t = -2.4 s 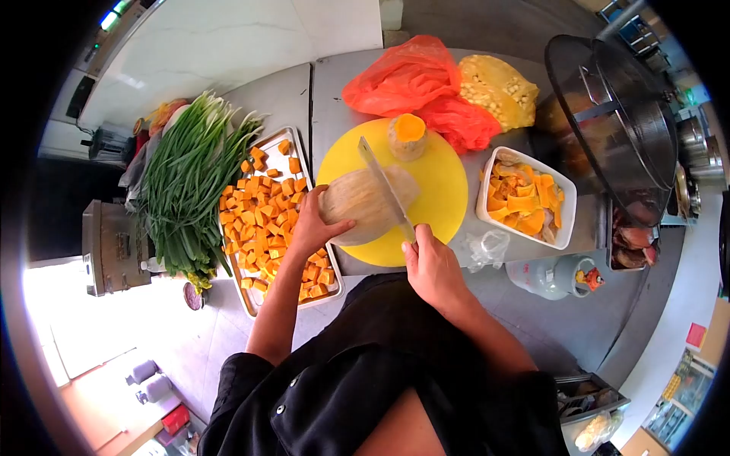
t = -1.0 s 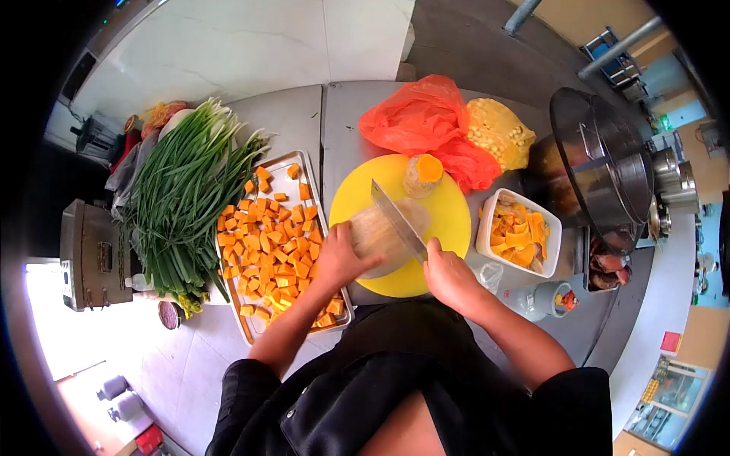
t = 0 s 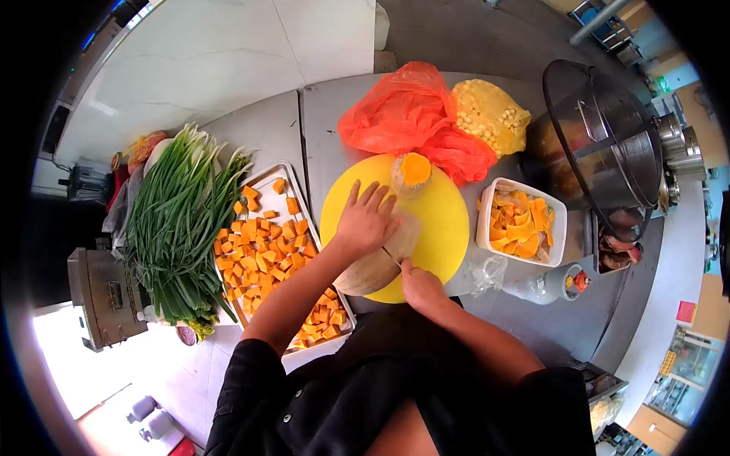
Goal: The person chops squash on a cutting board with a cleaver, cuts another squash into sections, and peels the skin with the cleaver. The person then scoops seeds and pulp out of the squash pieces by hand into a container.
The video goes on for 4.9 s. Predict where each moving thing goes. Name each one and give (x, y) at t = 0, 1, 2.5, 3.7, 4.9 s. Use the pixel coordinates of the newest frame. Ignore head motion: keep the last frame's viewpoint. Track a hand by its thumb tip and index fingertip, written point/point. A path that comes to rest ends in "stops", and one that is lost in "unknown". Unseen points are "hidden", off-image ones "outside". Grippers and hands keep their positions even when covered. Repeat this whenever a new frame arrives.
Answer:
steel cleaver: (389, 254) (384, 243) (429, 280) (459, 270) (453, 258)
round bulb section of squash: (363, 269) (363, 269) (360, 273) (350, 273) (401, 270)
left hand: (399, 226)/(397, 202) (373, 229)/(378, 211) (369, 287)/(326, 255) (324, 215)/(314, 203) (405, 293)/(394, 247)
right hand: (406, 276)/(409, 269) (402, 273)/(406, 268) (463, 316)/(473, 312) (468, 309)/(479, 308) (463, 297)/(468, 291)

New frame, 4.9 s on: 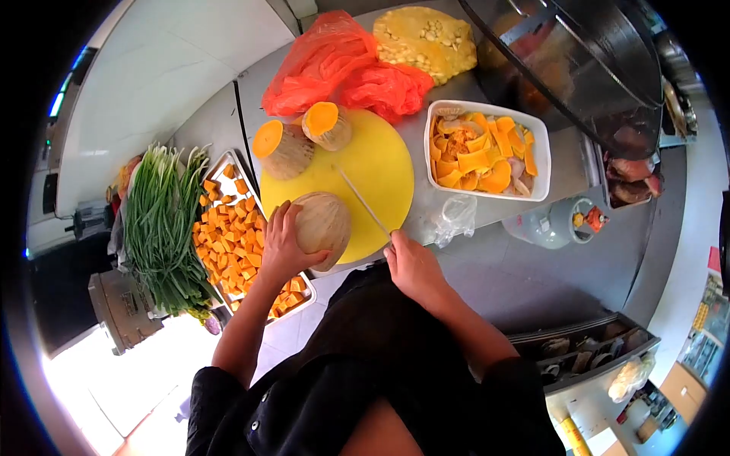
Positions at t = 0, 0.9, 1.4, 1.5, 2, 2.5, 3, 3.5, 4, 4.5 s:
steel cleaver: (365, 205) (324, 200) (344, 199) (336, 197) (366, 200) (439, 215) (497, 219) (370, 203) (323, 229) (334, 245)
round bulb section of squash: (317, 228) (319, 223) (320, 220) (314, 223) (299, 240) (298, 216) (298, 216) (309, 224) (323, 224) (320, 223)
round squash end slice: hidden hidden (348, 177) (348, 177) (348, 177) (366, 175) (494, 169) stops
left hand: (323, 253)/(298, 206) (329, 246)/(302, 200) (338, 246)/(314, 201) (330, 249)/(303, 206) (315, 269)/(265, 246) (382, 199)/(379, 166) (401, 193)/(379, 136) (330, 241)/(283, 210) (342, 245)/(327, 220) (342, 243)/(328, 220)
right hand: (387, 251)/(395, 242) (367, 241)/(370, 236) (368, 224)/(371, 219) (367, 229)/(372, 225) (384, 244)/(396, 243) (437, 264)/(450, 269) (480, 267)/(489, 271) (391, 243)/(393, 219) (351, 276)/(356, 248) (352, 293)/(369, 263)

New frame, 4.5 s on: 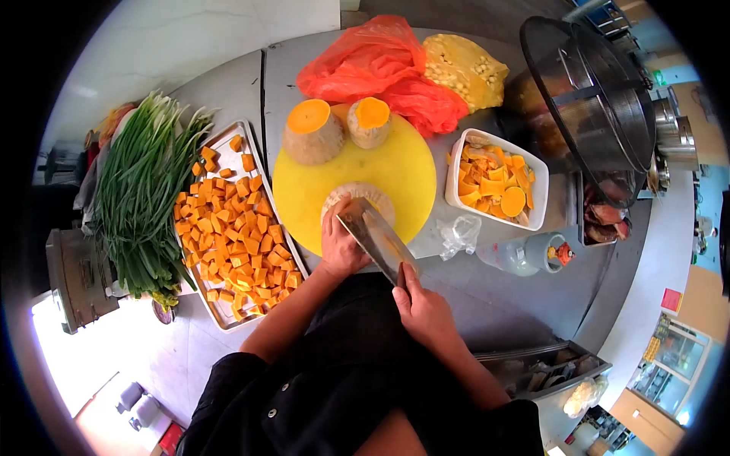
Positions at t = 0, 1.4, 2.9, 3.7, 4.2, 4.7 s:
steel cleaver: (378, 241) (376, 211) (399, 194) (402, 198) (390, 201) (364, 226)
round bulb section of squash: (358, 217) (372, 222) (379, 211) (376, 213) (374, 213) (354, 216)
left hand: (376, 241)/(370, 214) (387, 242)/(381, 222) (384, 231)/(382, 210) (381, 235)/(379, 212) (376, 236)/(378, 213) (361, 234)/(358, 216)
right hand: (394, 291)/(409, 263) (391, 247)/(404, 240) (430, 229)/(420, 233) (424, 226)/(416, 245) (409, 227)/(405, 244) (393, 271)/(403, 247)

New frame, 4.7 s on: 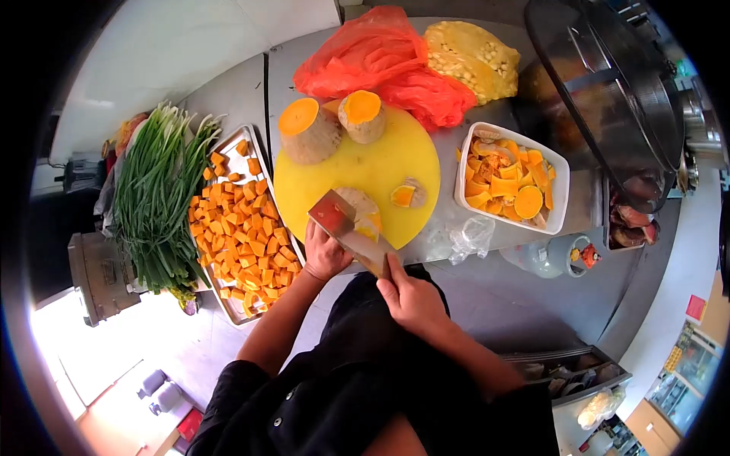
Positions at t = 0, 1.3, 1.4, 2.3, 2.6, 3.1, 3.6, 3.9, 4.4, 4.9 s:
steel cleaver: (352, 234) (361, 229) (356, 217) (365, 191) (388, 197) (388, 192) (335, 233) (338, 243) (313, 190) (345, 197)
round bulb section of squash: (347, 222) (338, 219) (339, 220) (347, 217) (348, 219) (346, 220) (327, 214) stops
left hand: (356, 240)/(350, 222) (350, 235)/(349, 221) (350, 236)/(349, 222) (351, 236)/(353, 223) (351, 235)/(350, 221) (372, 238)/(340, 201) (343, 237)/(335, 215) (341, 234)/(337, 216) (340, 228)/(328, 219) (342, 237)/(337, 219)
right hand: (380, 282)/(395, 255) (379, 269)/(389, 264) (377, 263)/(387, 256) (388, 219)/(387, 228) (409, 218)/(409, 246) (411, 214)/(404, 241) (362, 279)/(380, 250) (359, 290)/(381, 260) (330, 224)/(353, 215) (360, 234)/(375, 231)

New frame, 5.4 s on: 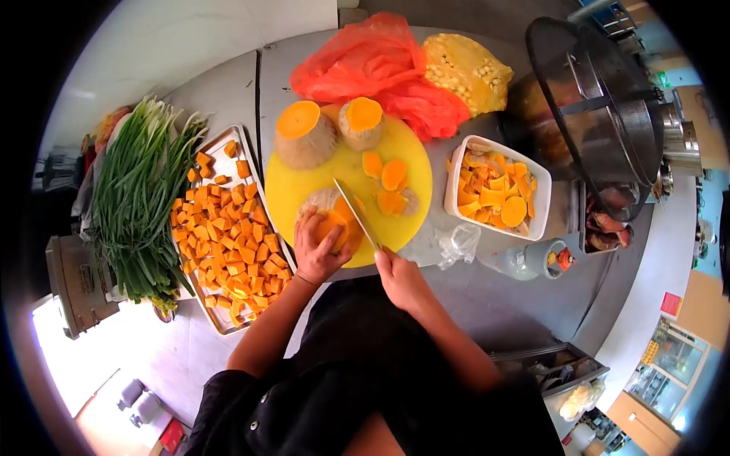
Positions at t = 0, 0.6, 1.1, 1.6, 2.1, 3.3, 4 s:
steel cleaver: (357, 214) (376, 209) (381, 194) (348, 235) (341, 249) (337, 187) (364, 193)
left hand: (342, 242)/(342, 226) (343, 242)/(343, 226) (350, 246)/(333, 210) (341, 252)/(333, 224) (336, 243)/(331, 225) (342, 244)/(334, 223) (351, 236)/(320, 203)
right hand: (377, 252)/(378, 250) (399, 232)/(401, 257) (402, 217)/(399, 243) (380, 279)/(391, 253) (365, 295)/(389, 263) (367, 215)/(372, 226) (389, 209)/(391, 237)

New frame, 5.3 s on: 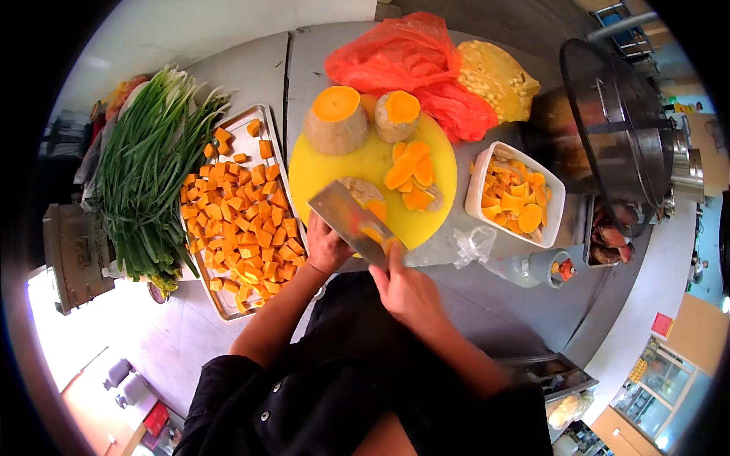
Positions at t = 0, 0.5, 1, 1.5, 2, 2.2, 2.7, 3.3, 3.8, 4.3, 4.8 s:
steel cleaver: (355, 226) (373, 223) (388, 215) (373, 178) (389, 202) (413, 213) (388, 249) (359, 191) (378, 186) (407, 217) (407, 210)
round bulb section of squash: (352, 207) (352, 211) (356, 214) (361, 211) (364, 212) (374, 218) (373, 221) (365, 226) (370, 222) (375, 219) (376, 215)
left hand: (359, 232)/(353, 211) (360, 230)/(356, 215) (360, 231)/(359, 212) (362, 232)/(359, 213) (368, 226)/(344, 192) (374, 240)/(367, 199) (380, 242)/(377, 224) stops
right hand: (373, 271)/(400, 248) (395, 262)/(407, 254) (415, 246)/(414, 254) (392, 205)/(392, 220) (412, 231)/(409, 243) (430, 245)/(428, 270) (414, 294)/(432, 267) (379, 225)/(399, 217) (405, 217)/(406, 224) (432, 249)/(429, 251) (435, 243)/(426, 242)

